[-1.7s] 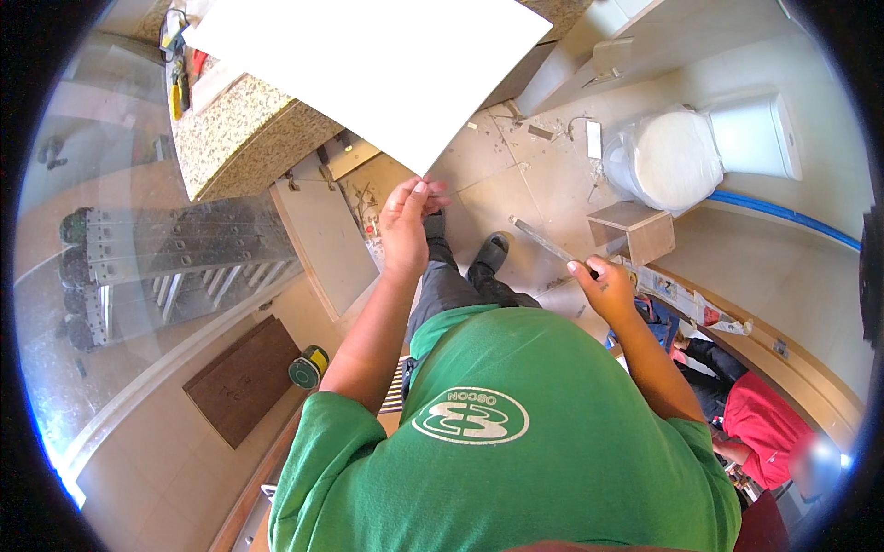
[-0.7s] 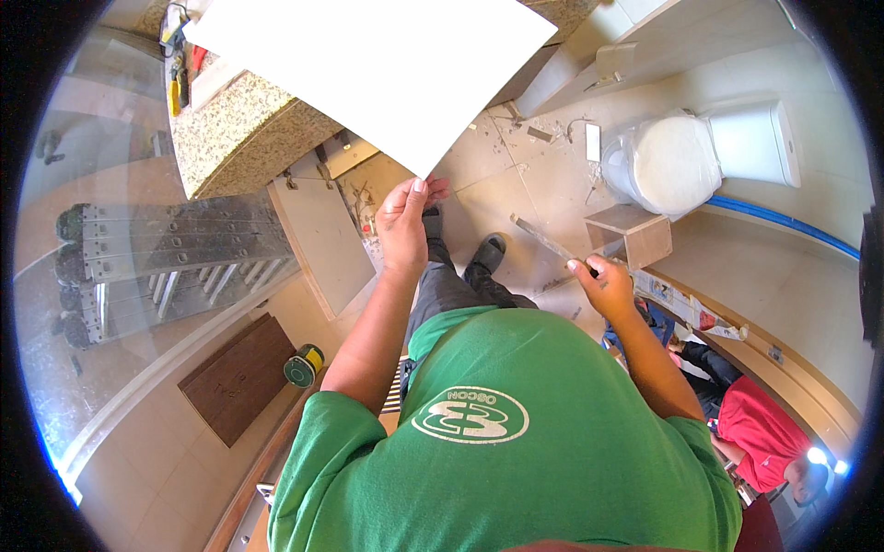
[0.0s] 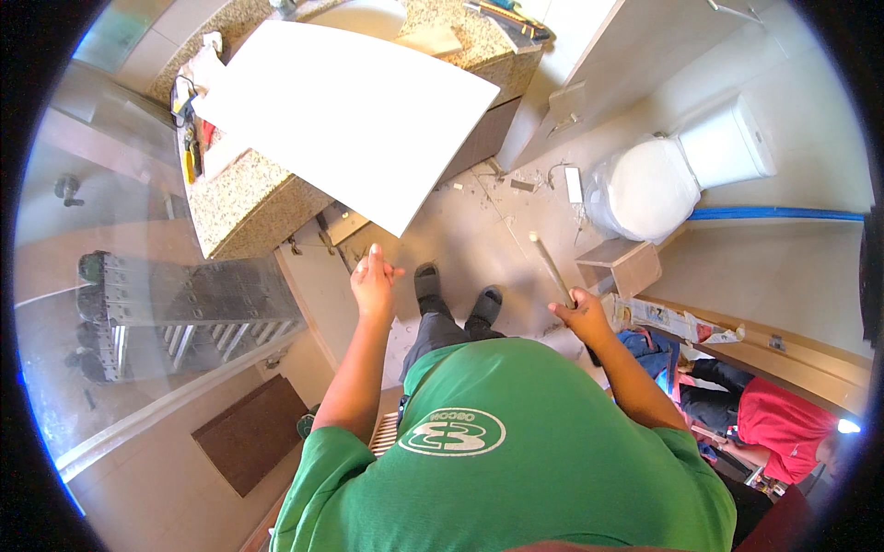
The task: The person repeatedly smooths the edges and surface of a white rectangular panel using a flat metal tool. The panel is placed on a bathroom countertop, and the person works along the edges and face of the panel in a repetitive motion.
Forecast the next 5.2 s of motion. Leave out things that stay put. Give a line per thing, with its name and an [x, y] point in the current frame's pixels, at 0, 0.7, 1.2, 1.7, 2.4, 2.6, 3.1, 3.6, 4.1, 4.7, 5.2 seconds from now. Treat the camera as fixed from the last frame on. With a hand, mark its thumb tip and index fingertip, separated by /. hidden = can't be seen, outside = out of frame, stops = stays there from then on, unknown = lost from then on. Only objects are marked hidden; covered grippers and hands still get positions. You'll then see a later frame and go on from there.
white rectangular panel: [352, 110] [308, 88] [294, 94] [303, 101] [383, 143] [393, 138] [366, 142] [349, 146] [366, 150] [311, 175] [314, 150]
flat metal file with black handle: [565, 293] [525, 110] [490, 83] [483, 121] [530, 244] [528, 252] [500, 266] [486, 271] [484, 265] [503, 252] [531, 209]
left hand: [373, 245]/[382, 267] [309, 187]/[327, 188] [302, 159]/[324, 153] [294, 173]/[318, 175] [333, 186]/[348, 203] [336, 166]/[349, 187] [333, 156]/[342, 176] [299, 177]/[343, 186] [375, 324]/[388, 292] [324, 294]/[326, 282] [273, 271]/[282, 264]
right hand: [552, 305]/[568, 310] [499, 101]/[503, 113] [465, 66]/[469, 78] [463, 101]/[465, 107] [522, 214]/[519, 213] [520, 225]/[517, 222] [497, 237]/[495, 233] [488, 241]/[483, 236] [478, 233]/[471, 232] [489, 223]/[478, 222] [515, 192]/[507, 194]

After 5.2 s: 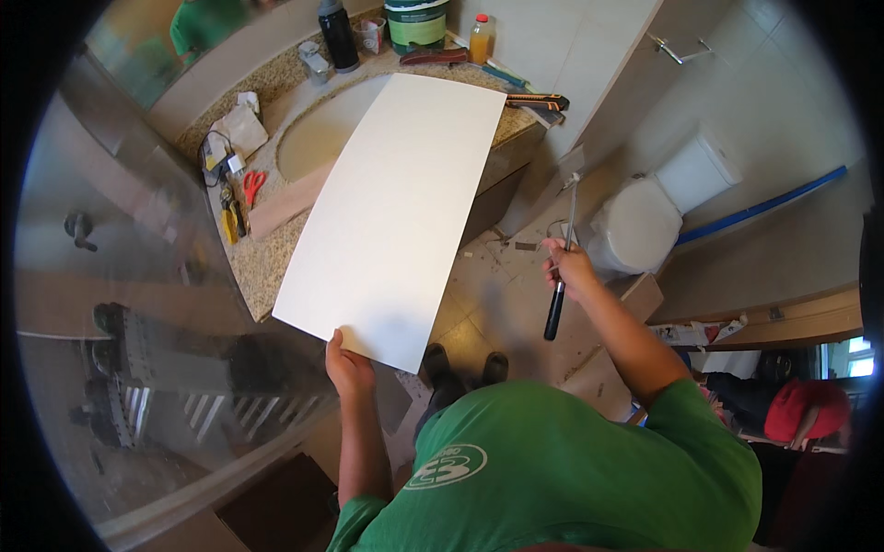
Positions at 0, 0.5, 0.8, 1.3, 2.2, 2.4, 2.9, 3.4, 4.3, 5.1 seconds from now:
white rectangular panel: [396, 211] [397, 208] [389, 208] [377, 194] [374, 192] [375, 190] [377, 196] [356, 203] [358, 176] [358, 187]
flat metal file with black handle: [565, 255] [558, 113] [540, 98] [546, 110] [502, 85] [504, 83] [531, 114] [519, 110] [569, 255] [525, 290]
black and orange utility knife: [537, 101] [537, 101] [526, 105] [525, 105] [474, 77] [474, 76] [483, 85] stops
left hand: [335, 332]/[344, 326] [338, 328]/[341, 325] [312, 322]/[315, 322] [268, 291]/[272, 294] [272, 275]/[278, 278] [274, 274]/[280, 276] [280, 289]/[285, 295] [284, 312]/[291, 315] [325, 278]/[323, 285] [326, 274]/[331, 268]
right hand: [551, 243]/[543, 246] [547, 134]/[556, 120] [539, 118]/[537, 98] [546, 119]/[548, 115] [494, 96]/[507, 88] [494, 91]/[508, 88] [516, 106]/[524, 113] [499, 101]/[504, 111] [555, 250]/[554, 257] [510, 287]/[514, 299]

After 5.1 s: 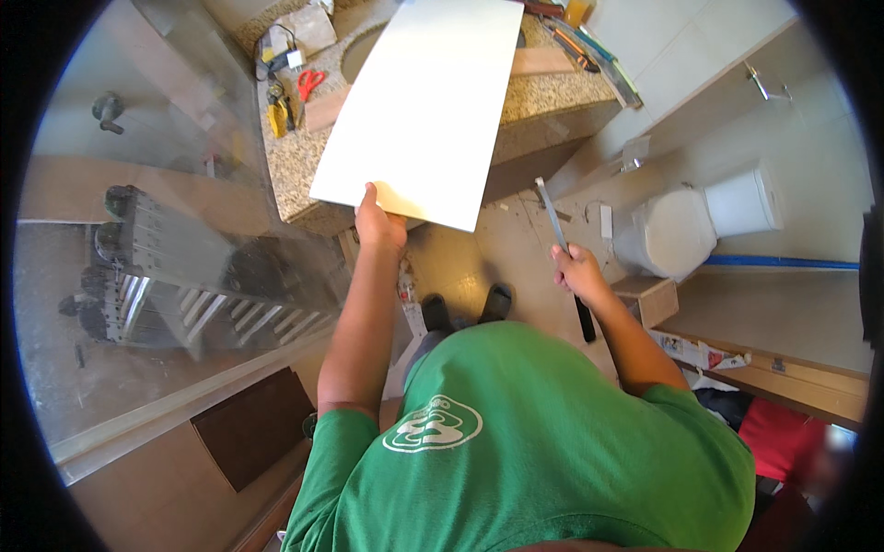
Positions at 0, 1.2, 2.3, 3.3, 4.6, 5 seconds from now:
white rectangular panel: [425, 108] [436, 148] hidden [426, 163] [418, 161] [416, 159]
flat metal file with black handle: [566, 255] [497, 241] [511, 269] [508, 265] [486, 238] [499, 230]
left hand: [370, 186]/[375, 182] [426, 105]/[410, 79] unknown
right hand: [554, 247]/[553, 261] [513, 268]/[498, 234] [517, 285]/[510, 257] [512, 281]/[507, 255] [490, 259]/[483, 229] [494, 235]/[497, 206]

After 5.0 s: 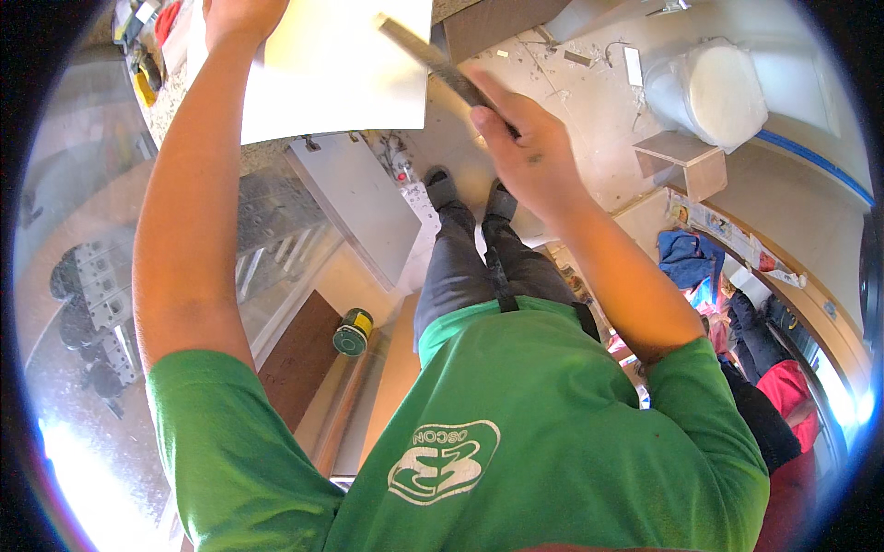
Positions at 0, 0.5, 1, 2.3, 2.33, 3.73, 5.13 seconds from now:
white rectangular panel: [336, 30] [333, 24] [330, 17] [325, 22] [325, 19] [317, 21] [314, 18]
flat metal file with black handle: [486, 108] [498, 180] [475, 91] [487, 50] [479, 24] [454, 94] [441, 88]
right hand: [479, 117]/[474, 68] [510, 197]/[502, 153] [481, 114]/[476, 84] [490, 72]/[492, 52] [486, 52]/[490, 34] [463, 115]/[491, 147] [458, 111]/[490, 147]

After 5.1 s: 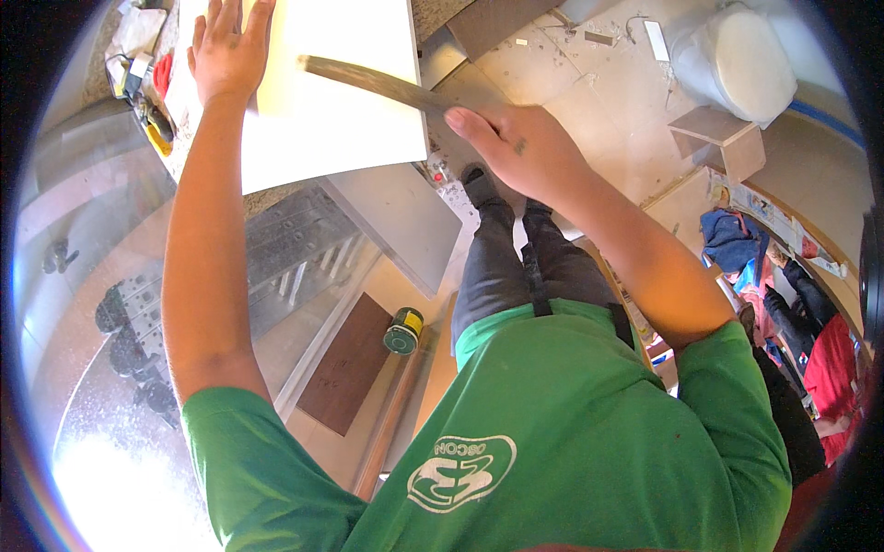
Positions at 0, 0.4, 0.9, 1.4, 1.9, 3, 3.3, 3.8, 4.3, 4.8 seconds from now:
flat metal file with black handle: [445, 108] [462, 115] [446, 94] [439, 65] [437, 65] [462, 65] [502, 150] [484, 175] [451, 90] [435, 32]
right hand: [465, 133]/[507, 162] [477, 135]/[509, 159] [462, 112]/[495, 150] [456, 83]/[483, 123] [455, 86]/[486, 120] [402, 83]/[452, 90] [474, 169]/[494, 176] [496, 186]/[517, 204] [465, 113]/[488, 146] [450, 48]/[476, 85]

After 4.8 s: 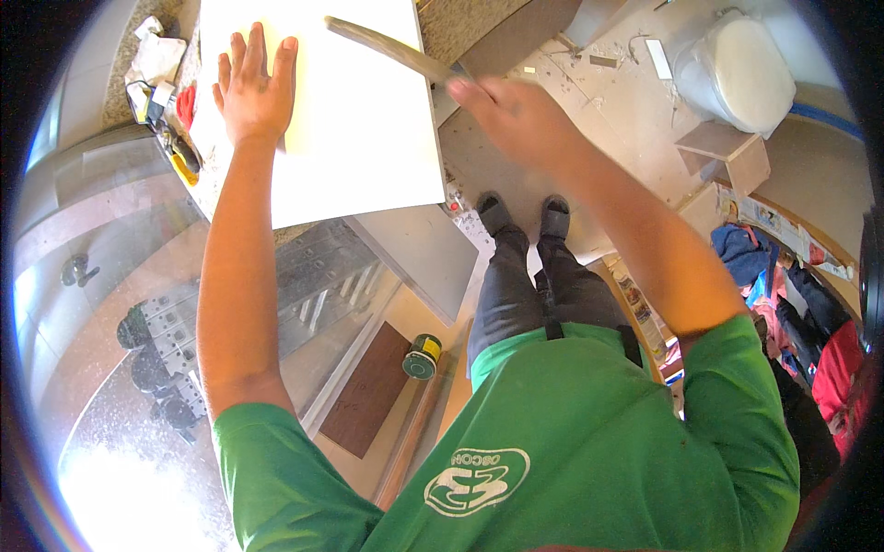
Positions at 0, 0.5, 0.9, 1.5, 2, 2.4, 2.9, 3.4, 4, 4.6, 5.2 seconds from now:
white rectangular panel: [318, 82] [318, 81] [318, 80] [319, 80] [320, 79] [320, 80] [321, 81] [321, 81] [314, 69] [307, 56] [307, 56]
flat metal file with black handle: [449, 79] [513, 184] [502, 120] [487, 77] [503, 96] [487, 82] [495, 120] [493, 164] [566, 143] [618, 190] [603, 196]
right hand: [464, 97]/[488, 128] [518, 185]/[526, 194] [500, 114]/[522, 151] [482, 62]/[518, 108] [498, 86]/[535, 134] [466, 64]/[515, 106] [488, 107]/[535, 149] [486, 149]/[516, 169] [565, 144]/[563, 184] [616, 196]/[610, 217] [601, 202]/[599, 214]

